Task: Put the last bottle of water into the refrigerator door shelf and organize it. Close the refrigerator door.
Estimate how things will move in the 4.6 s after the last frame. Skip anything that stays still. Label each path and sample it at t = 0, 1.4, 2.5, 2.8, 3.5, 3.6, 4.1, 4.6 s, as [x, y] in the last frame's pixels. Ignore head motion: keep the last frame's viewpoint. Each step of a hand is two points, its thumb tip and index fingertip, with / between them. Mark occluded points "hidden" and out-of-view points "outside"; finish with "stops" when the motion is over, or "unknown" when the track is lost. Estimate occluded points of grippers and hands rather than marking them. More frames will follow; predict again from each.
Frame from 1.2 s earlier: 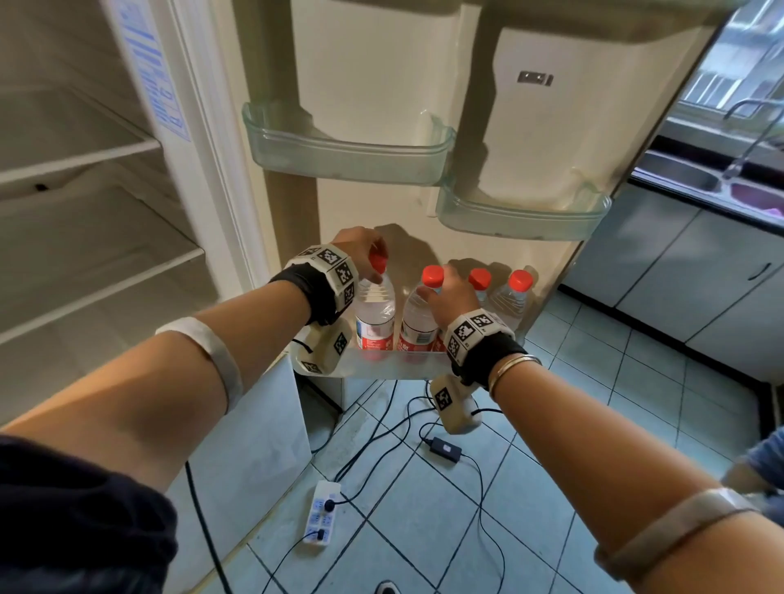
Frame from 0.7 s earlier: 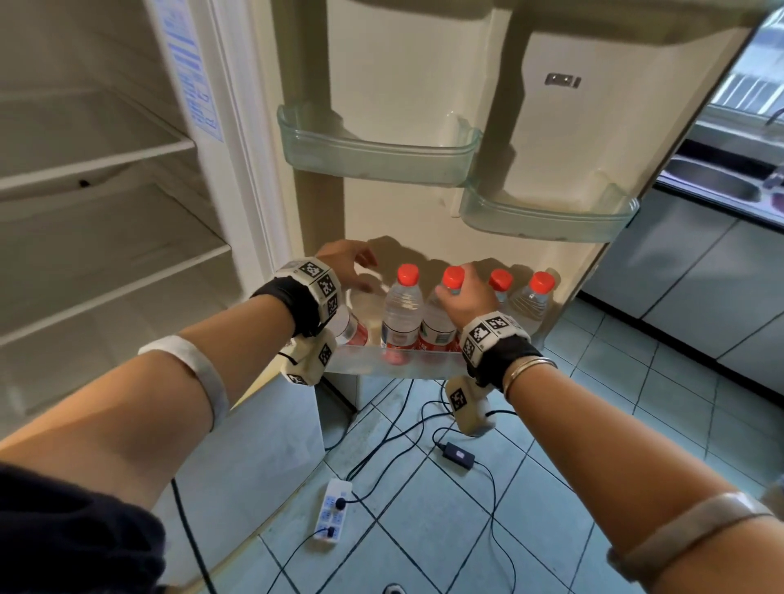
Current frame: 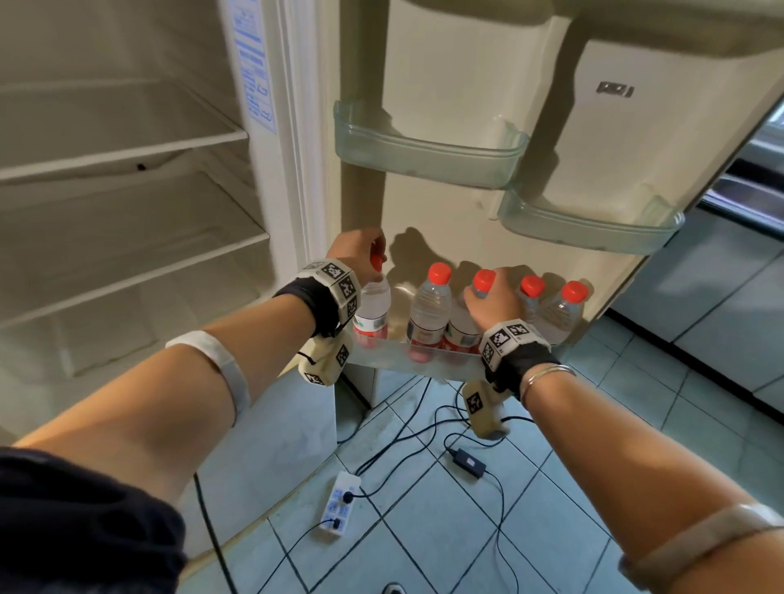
clear water bottle with red cap: [372, 303] [370, 318] [370, 318] [370, 318] hidden hidden hidden hidden
white refrigerator door: [521, 147] [521, 147] [542, 188] [540, 216] [404, 347] [309, 358] [96, 222] [42, 93]
left hand: [380, 277]/[381, 257] [413, 248]/[403, 228] [355, 352]/[343, 322] [311, 412]/[301, 374] outside/[118, 538] outside/[50, 582] outside outside
right hand: [468, 287]/[485, 279] [654, 256]/[694, 231] [719, 304]/[723, 293] [745, 349]/[742, 314] outside/[494, 487] outside/[408, 526] outside outside

